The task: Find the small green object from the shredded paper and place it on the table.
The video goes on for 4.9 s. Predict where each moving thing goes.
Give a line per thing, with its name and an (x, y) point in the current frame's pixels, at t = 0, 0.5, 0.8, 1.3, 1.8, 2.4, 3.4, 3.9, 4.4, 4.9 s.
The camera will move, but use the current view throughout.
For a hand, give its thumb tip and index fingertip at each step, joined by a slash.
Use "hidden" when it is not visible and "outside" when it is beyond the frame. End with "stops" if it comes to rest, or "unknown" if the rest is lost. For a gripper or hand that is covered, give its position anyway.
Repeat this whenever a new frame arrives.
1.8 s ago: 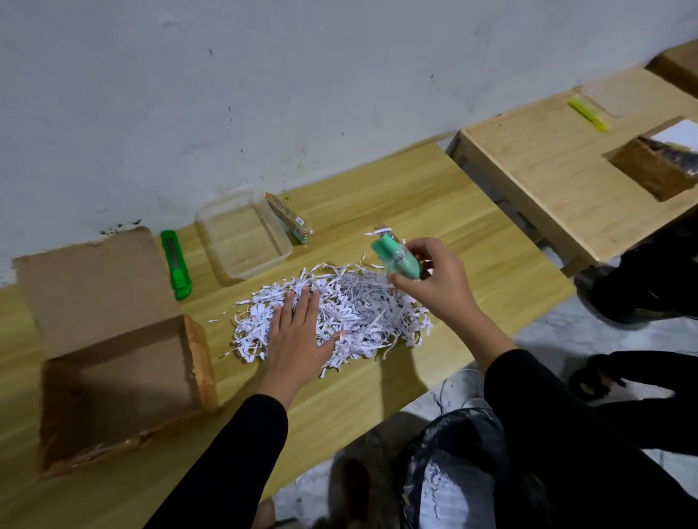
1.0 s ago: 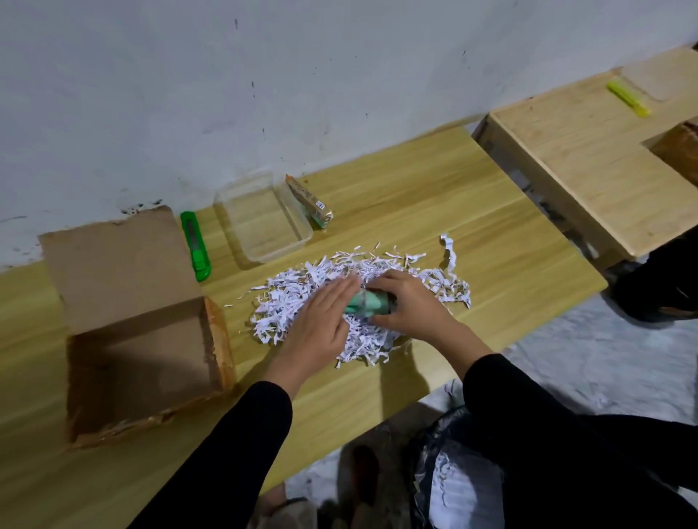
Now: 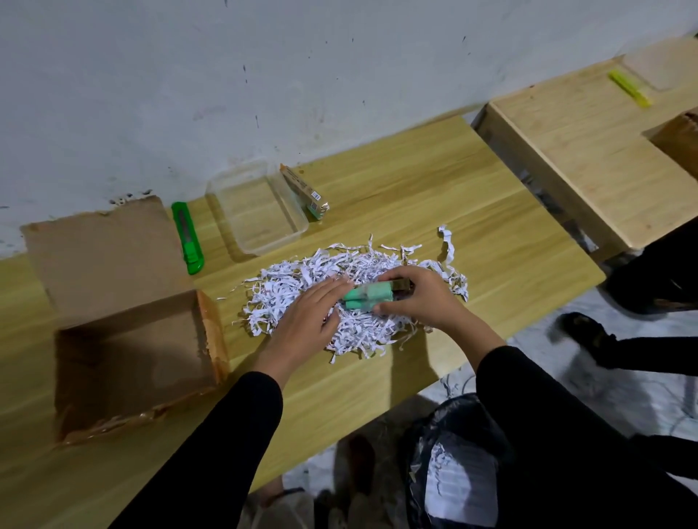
small mint-green taped bundle: (371, 294) (372, 296) (373, 297) (374, 298) (375, 298) (376, 298) (387, 281) (367, 198) (337, 181) (322, 189)
left hand: (336, 305)/(351, 278) (339, 294)/(354, 284) (348, 296)/(355, 288) (351, 297)/(358, 294) (351, 291)/(354, 293) (354, 297)/(356, 288) (335, 295)/(340, 282) (341, 296)/(337, 278) (338, 297)/(337, 286) (341, 291)/(341, 285)
right hand: (378, 312)/(379, 285) (381, 311)/(378, 282) (383, 311)/(377, 283) (385, 311)/(377, 283) (383, 311)/(376, 282) (385, 312)/(376, 283) (397, 294)/(394, 264) (362, 193)/(376, 197) (326, 177)/(343, 193) (344, 200)/(356, 189)

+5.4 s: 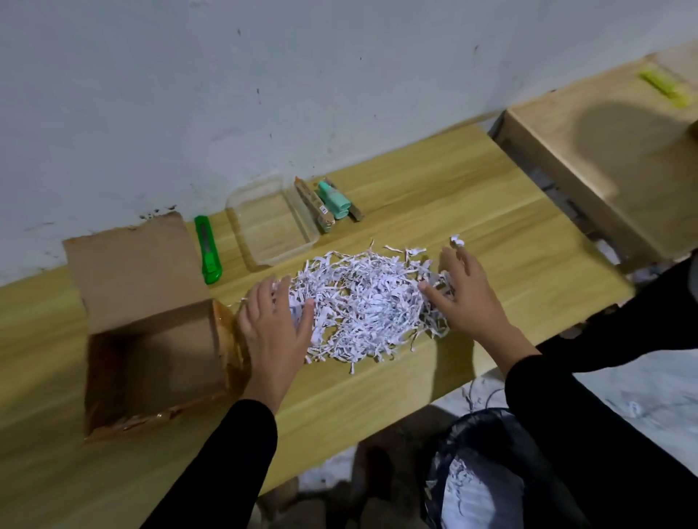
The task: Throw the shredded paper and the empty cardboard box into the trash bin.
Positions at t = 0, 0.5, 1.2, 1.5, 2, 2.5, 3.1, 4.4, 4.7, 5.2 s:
pile of white shredded paper: (365, 305) (354, 305) (356, 316) (422, 306) (624, 520) outside (476, 515) stops
few small white paper scraps: hidden hidden hidden hidden (423, 326) (423, 326) (423, 326) (537, 423) hidden hidden
left hand: (309, 299)/(288, 281) (355, 339)/(320, 274) (333, 327)/(340, 305) (401, 316)/(410, 294) outside/(681, 524) outside outside/(637, 524) (417, 346)/(405, 310) (421, 348)/(408, 311) (360, 323)/(352, 291)
right hand: (420, 283)/(443, 248) (370, 343)/(381, 259) (377, 330)/(369, 308) (444, 333)/(438, 299) outside outside outside/(667, 520) (538, 429)/(533, 420) outside/(560, 518) (468, 357)/(483, 332)

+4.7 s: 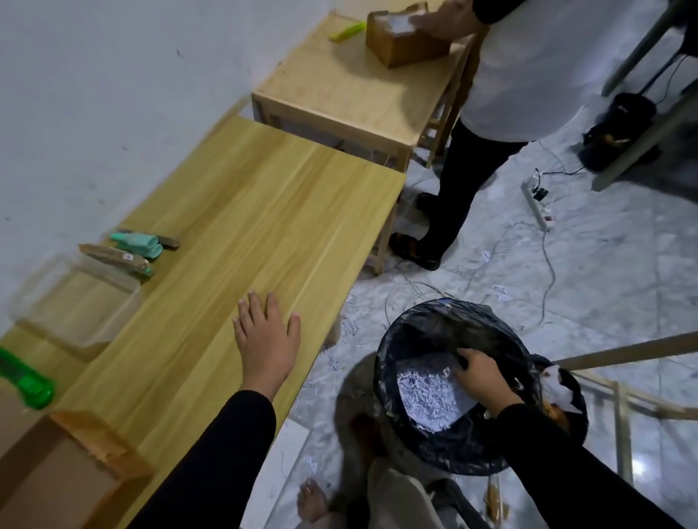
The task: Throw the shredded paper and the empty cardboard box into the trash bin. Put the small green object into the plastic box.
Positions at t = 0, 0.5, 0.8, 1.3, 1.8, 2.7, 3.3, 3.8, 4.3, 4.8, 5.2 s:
small mint-green taped bundle: (140, 243) (140, 243) (140, 243) (140, 243) (140, 243) (140, 243) (140, 243) (140, 243) (125, 245) (135, 247) (128, 229)
open brown cardboard box: (49, 474) (49, 474) (49, 474) (40, 445) (386, 260) (470, 408) hidden hidden hidden hidden hidden
slim brown packet: (117, 259) (117, 259) (117, 259) (117, 259) (117, 259) (117, 259) (117, 259) (117, 259) (105, 242) (118, 243) (108, 220)
left hand: (293, 312)/(267, 291) (213, 325)/(193, 306) outside outside (330, 283)/(322, 251) (449, 345)/(441, 323) (163, 254)/(157, 243) (51, 312)/(9, 319) (46, 313)/(7, 310) (51, 310)/outside (60, 306)/(15, 298)
right hand: (455, 370)/(459, 352) (313, 289)/(316, 265) (91, 397)/(85, 357) (88, 417)/(52, 388) (442, 272)/(440, 242) (494, 383)/(512, 361) (249, 247)/(262, 219) (112, 261)/(111, 228) (105, 253)/(112, 222) (120, 254)/(127, 226) (107, 238)/(120, 208)

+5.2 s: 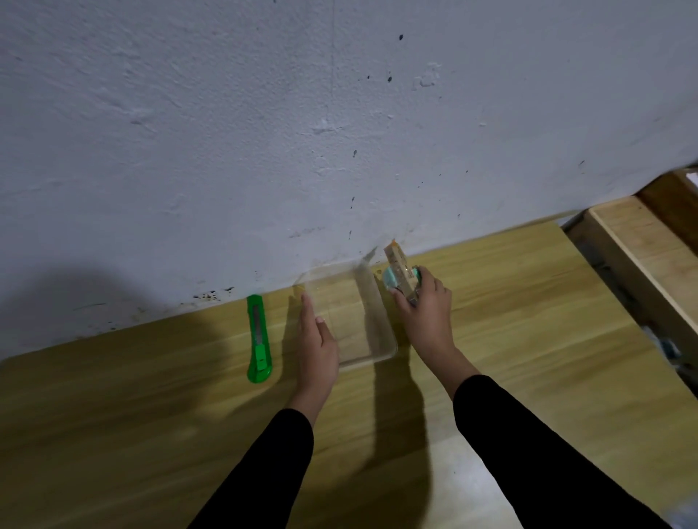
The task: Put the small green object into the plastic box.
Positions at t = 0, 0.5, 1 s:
small mint-green taped bundle: (402, 279) (337, 293) (333, 300)
slim brown packet: (401, 269) (330, 288) (331, 292)
right hand: (393, 290)/(418, 267) (335, 305)/(350, 273) (332, 315)/(346, 282)

